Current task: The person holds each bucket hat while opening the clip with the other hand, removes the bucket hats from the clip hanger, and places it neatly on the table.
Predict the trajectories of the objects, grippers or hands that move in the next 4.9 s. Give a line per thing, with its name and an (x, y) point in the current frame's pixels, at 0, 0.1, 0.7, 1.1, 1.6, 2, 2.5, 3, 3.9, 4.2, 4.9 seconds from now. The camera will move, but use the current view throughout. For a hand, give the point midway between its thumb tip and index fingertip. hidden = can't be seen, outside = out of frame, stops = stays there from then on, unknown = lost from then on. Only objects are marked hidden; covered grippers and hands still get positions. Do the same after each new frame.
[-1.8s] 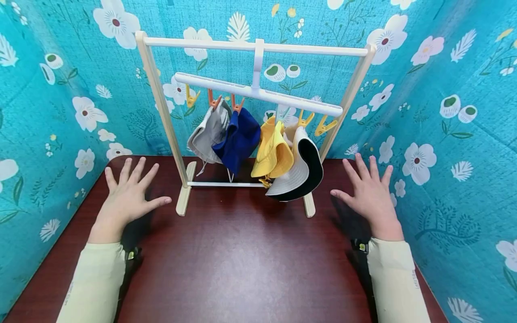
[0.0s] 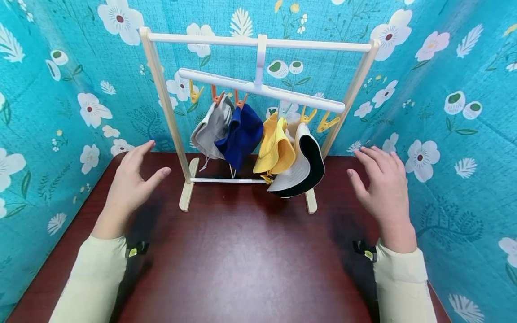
left hand: (166, 155) (169, 152) (172, 129) (184, 114) (190, 103) (203, 96) (214, 95) (219, 96) (220, 95) (224, 95) (224, 96)
right hand: (356, 161) (354, 163) (341, 164) (320, 168) (295, 175) (275, 177) (261, 179) (249, 183) (222, 178) (218, 178) (216, 161)

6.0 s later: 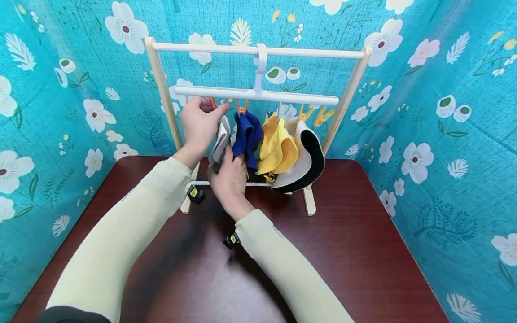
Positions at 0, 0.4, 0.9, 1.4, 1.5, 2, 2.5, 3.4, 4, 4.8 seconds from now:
light gray bucket hat: (220, 144) (224, 143) (229, 145) (229, 146) (229, 146) (229, 147) (229, 148) (229, 150) stops
right hand: (223, 154) (229, 159) (240, 161) (239, 160) (239, 160) (242, 162) (244, 163) (245, 165) stops

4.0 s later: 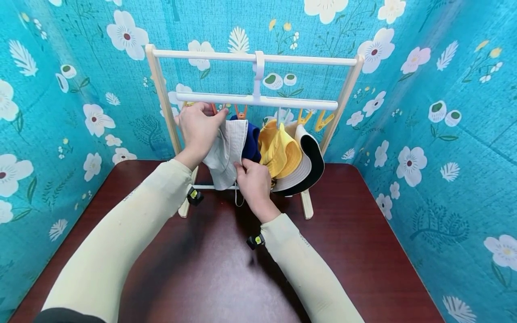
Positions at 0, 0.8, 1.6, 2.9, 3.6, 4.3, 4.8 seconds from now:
right hand: (242, 168) (243, 170) (244, 170) (246, 174) stops

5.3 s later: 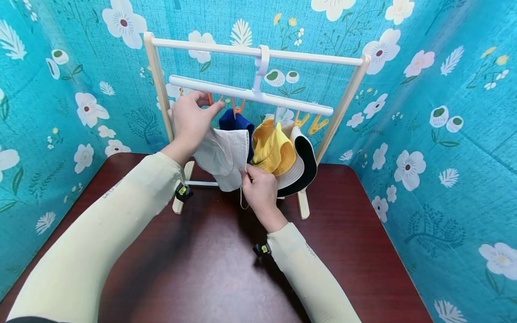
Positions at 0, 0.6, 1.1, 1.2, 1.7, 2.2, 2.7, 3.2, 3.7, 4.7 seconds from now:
light gray bucket hat: (223, 156) (224, 156) (224, 156) (224, 156) (223, 157) (222, 157) (221, 158) (221, 158) (220, 158) (213, 160)
left hand: (224, 101) (216, 103) (212, 106) (210, 108) (205, 116) (202, 126) (194, 147) (187, 164) (188, 177) (187, 181)

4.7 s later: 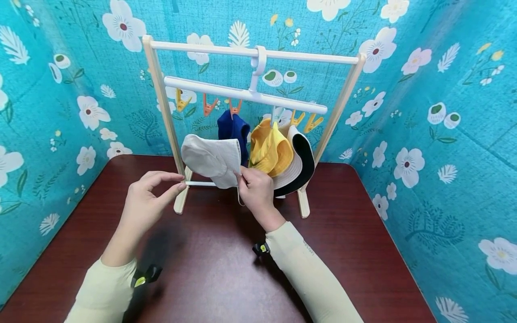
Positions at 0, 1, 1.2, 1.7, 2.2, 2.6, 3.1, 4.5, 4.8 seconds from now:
light gray bucket hat: (212, 160) (204, 167) (202, 168) (196, 179) (192, 192) (191, 202) (192, 212) (196, 228) (197, 230)
left hand: (187, 181) (179, 175) (176, 173) (163, 168) (164, 169) (165, 170) (165, 171) (168, 173) (168, 174)
right hand: (240, 173) (236, 177) (234, 178) (229, 184) (226, 190) (223, 196) (221, 203) (224, 227) (225, 230)

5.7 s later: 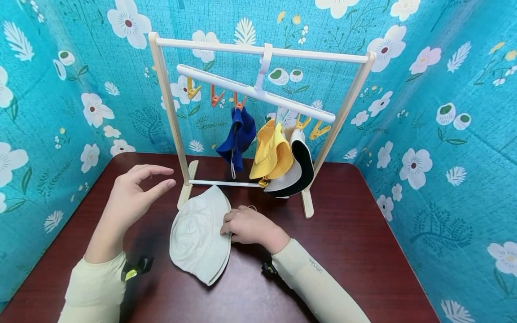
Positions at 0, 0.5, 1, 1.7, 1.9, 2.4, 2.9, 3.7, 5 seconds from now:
left hand: (177, 175) (177, 177) (177, 177) (179, 178) (180, 178) (184, 179) (189, 180) (198, 167) (221, 113)
right hand: (233, 236) (232, 235) (234, 234) (233, 226) (235, 222) (234, 215) (238, 204) (240, 201) (241, 201)

